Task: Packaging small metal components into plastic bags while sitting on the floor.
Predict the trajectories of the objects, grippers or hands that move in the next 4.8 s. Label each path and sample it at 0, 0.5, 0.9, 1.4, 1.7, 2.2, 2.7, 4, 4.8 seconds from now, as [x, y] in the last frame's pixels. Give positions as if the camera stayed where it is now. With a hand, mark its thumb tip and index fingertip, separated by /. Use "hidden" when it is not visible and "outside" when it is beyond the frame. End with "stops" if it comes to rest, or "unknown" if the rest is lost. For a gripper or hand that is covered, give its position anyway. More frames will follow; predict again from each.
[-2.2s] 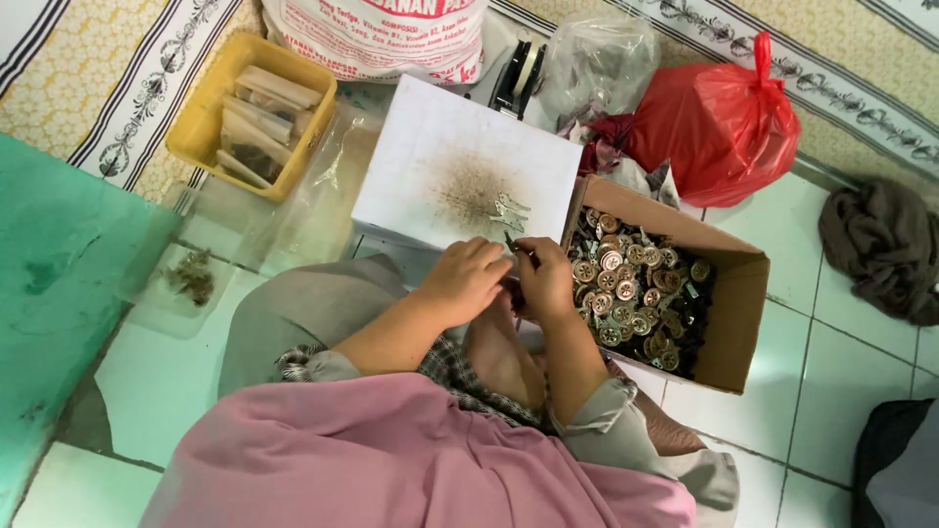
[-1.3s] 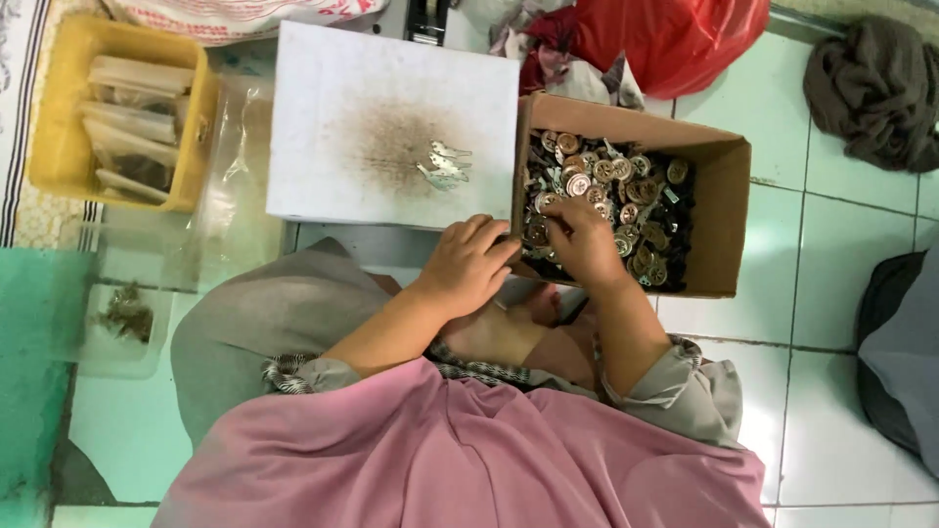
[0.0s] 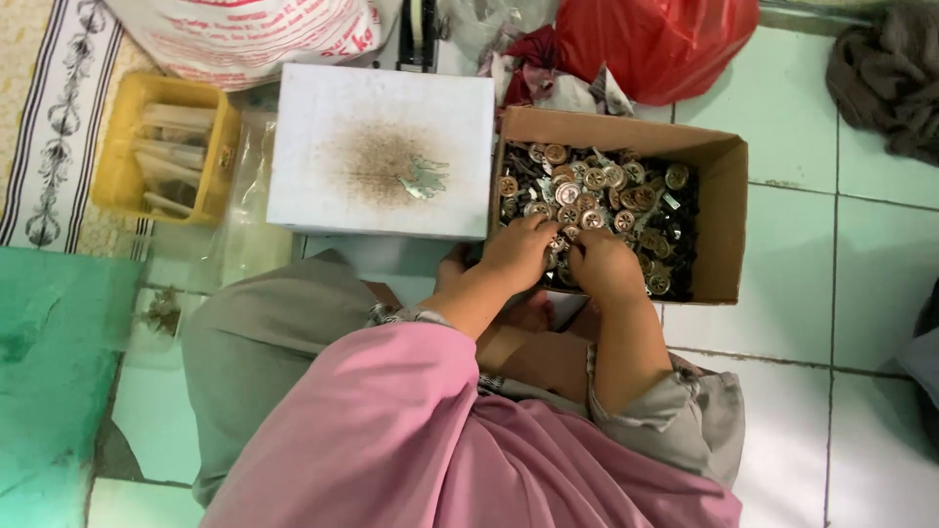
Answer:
small flat metal piece: [565, 238] [413, 227] [396, 174] [402, 168] hidden hidden hidden hidden hidden
small flat metal piece: hidden hidden hidden hidden hidden hidden [545, 242] [475, 272] [409, 175]
left hand: [539, 248]/[550, 231] [396, 225]/[396, 225] [373, 185]/[372, 170] [395, 198]/[396, 180] [461, 306]/[466, 282] [485, 329]/[482, 316] [489, 326]/[485, 317] [469, 281]/[473, 263] [421, 228]/[410, 189]
right hand: [576, 250]/[575, 247] [435, 233]/[430, 226] [421, 176]/[424, 169] [413, 190]/[419, 171] [472, 279]/[466, 257] [567, 237]/[561, 225] [557, 243]/[551, 239] [485, 272]/[475, 263] [423, 186]/[422, 172]

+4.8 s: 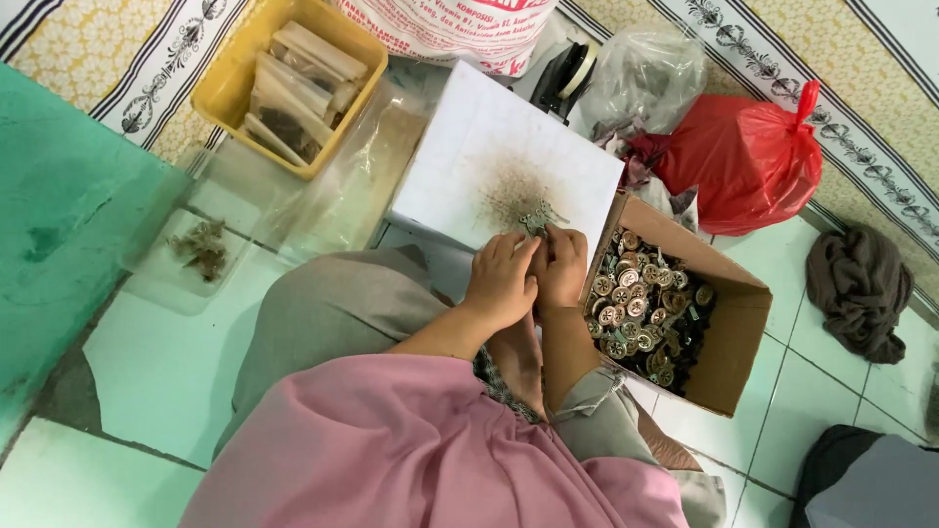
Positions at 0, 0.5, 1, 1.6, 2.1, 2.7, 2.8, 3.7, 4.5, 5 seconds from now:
small flat metal piece: hidden hidden hidden hidden hidden hidden hidden [580, 326] [542, 214] hidden
left hand: [533, 280]/[537, 241] [541, 296]/[548, 261] [540, 308]/[557, 285] [647, 355]/[664, 345] [615, 327]/[629, 309] [608, 315]/[614, 310] [610, 316]/[616, 311] [563, 329]/[575, 316] [516, 261]/[535, 228] [553, 346]/[578, 320]
right hand: [542, 241]/[546, 229] [565, 270]/[566, 258] [679, 324]/[683, 317] [676, 319]/[671, 308] [691, 317]/[683, 304] [642, 329]/[648, 318] [644, 329]/[646, 321] [585, 332]/[581, 320] [552, 230]/[554, 215] [596, 310]/[595, 298]

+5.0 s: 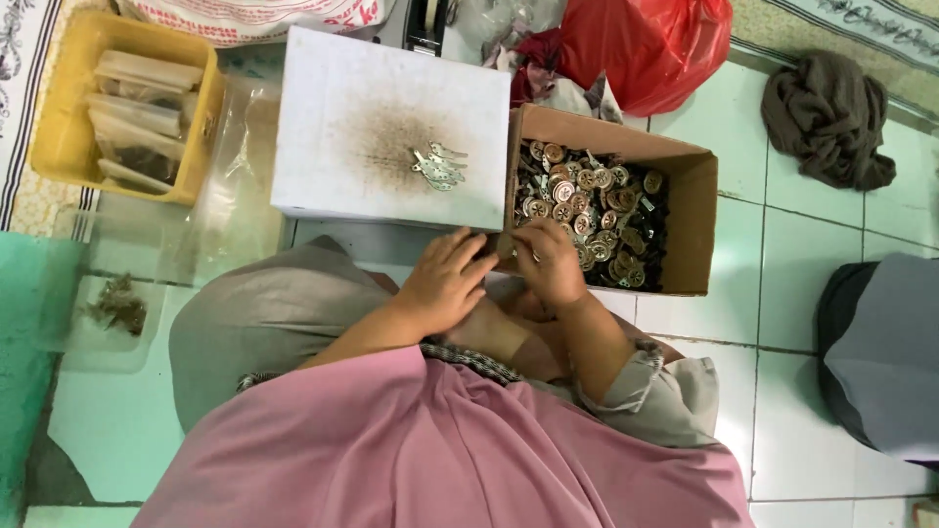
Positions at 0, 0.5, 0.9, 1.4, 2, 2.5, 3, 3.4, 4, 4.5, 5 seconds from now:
left hand: [483, 289]/[498, 257] [519, 354]/[523, 321] [520, 354]/[520, 324] [522, 354]/[523, 325] [522, 354]/[520, 326] [521, 354]/[520, 326] [522, 354]/[519, 327] [520, 355]/[520, 328] [518, 356]/[515, 331] [515, 355]/[512, 328] [523, 342]/[501, 323]
right hand: [518, 241]/[513, 230] [603, 227]/[599, 217] [571, 239]/[561, 234] [591, 228]/[593, 218] [591, 235]/[597, 219] [585, 238]/[595, 224] [568, 225]/[570, 219] [592, 233]/[589, 230] [582, 250]/[593, 246] [578, 260]/[586, 256] [587, 258]/[583, 256]

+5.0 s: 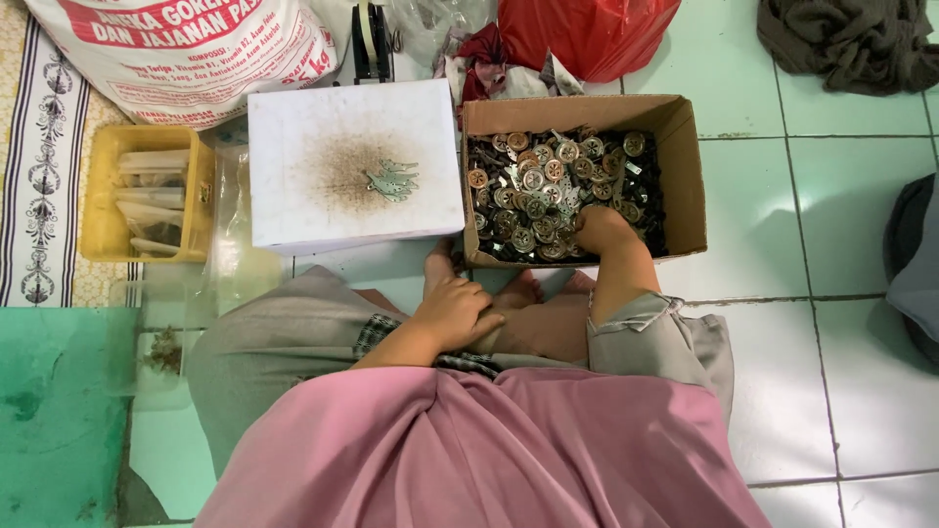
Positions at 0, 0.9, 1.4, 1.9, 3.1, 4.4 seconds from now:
small flat metal piece: hidden hidden [552, 221] [543, 237] [410, 196] [410, 198]
left hand: [501, 319]/[485, 306] [491, 310]/[479, 308] [519, 274]/[526, 257] [527, 241]/[535, 237] [391, 198]/[398, 190] [394, 200]/[398, 189]
right hand: [581, 232]/[580, 231] [541, 234]/[541, 228] [559, 227]/[557, 219] [553, 244]/[549, 235] [422, 218]/[423, 195] [430, 216]/[422, 205]

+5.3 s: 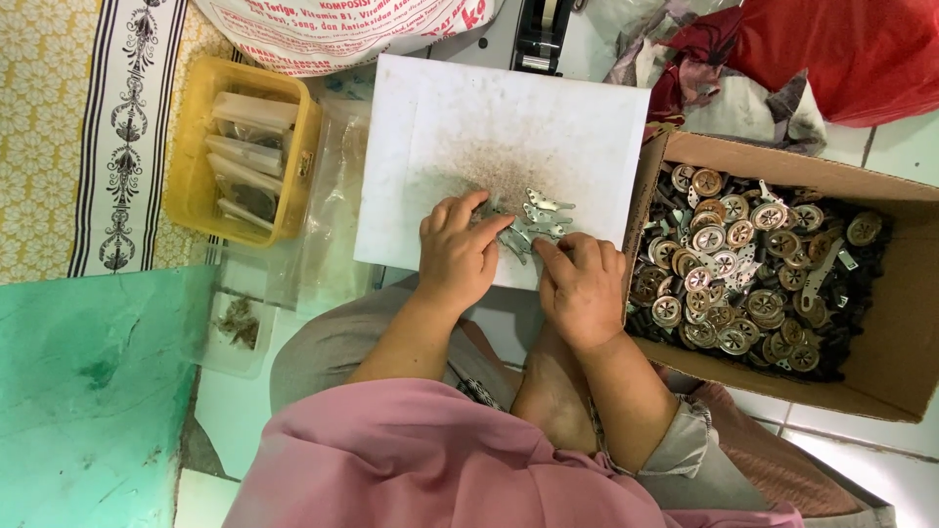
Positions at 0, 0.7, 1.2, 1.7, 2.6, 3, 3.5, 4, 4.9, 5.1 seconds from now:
right hand: [547, 255]/[536, 241] [549, 260]/[530, 248] [546, 259]/[533, 248] [548, 259]/[532, 247] [549, 256]/[537, 242] [546, 257]/[536, 246] [536, 260]/[533, 247] stops

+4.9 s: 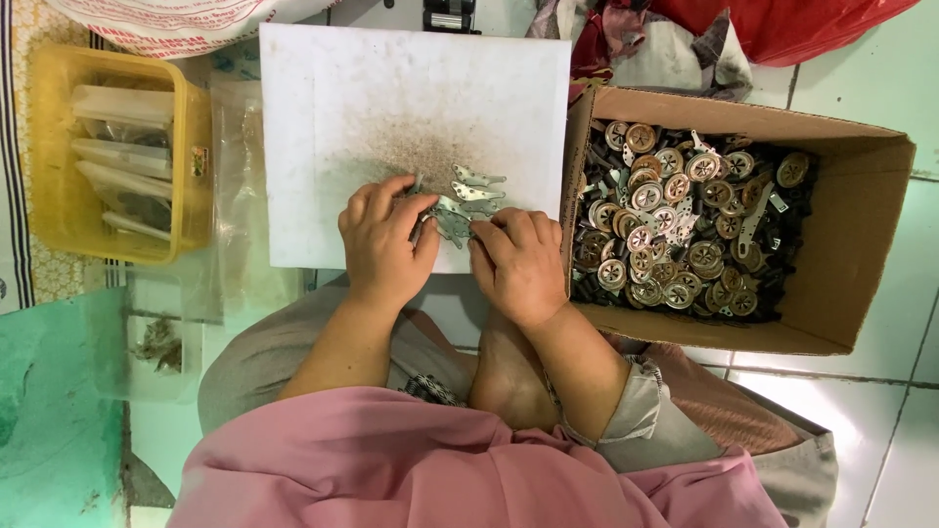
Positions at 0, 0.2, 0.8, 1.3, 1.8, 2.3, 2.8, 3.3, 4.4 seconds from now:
left hand: [432, 218]/[433, 201] [431, 218]/[433, 202] [433, 219]/[434, 200] [424, 228]/[426, 208] [570, 366]/[578, 354] [647, 317]/[653, 296] [666, 301]/[640, 281] [668, 295]/[642, 277] [662, 301]/[641, 285]
right hand: [475, 237]/[474, 222] [475, 236]/[473, 222] [472, 234]/[472, 223] [524, 235]/[518, 221] [737, 251]/[738, 235] [663, 214]/[658, 195] [666, 217]/[680, 204] [670, 208]/[683, 197] [680, 219]/[682, 202]

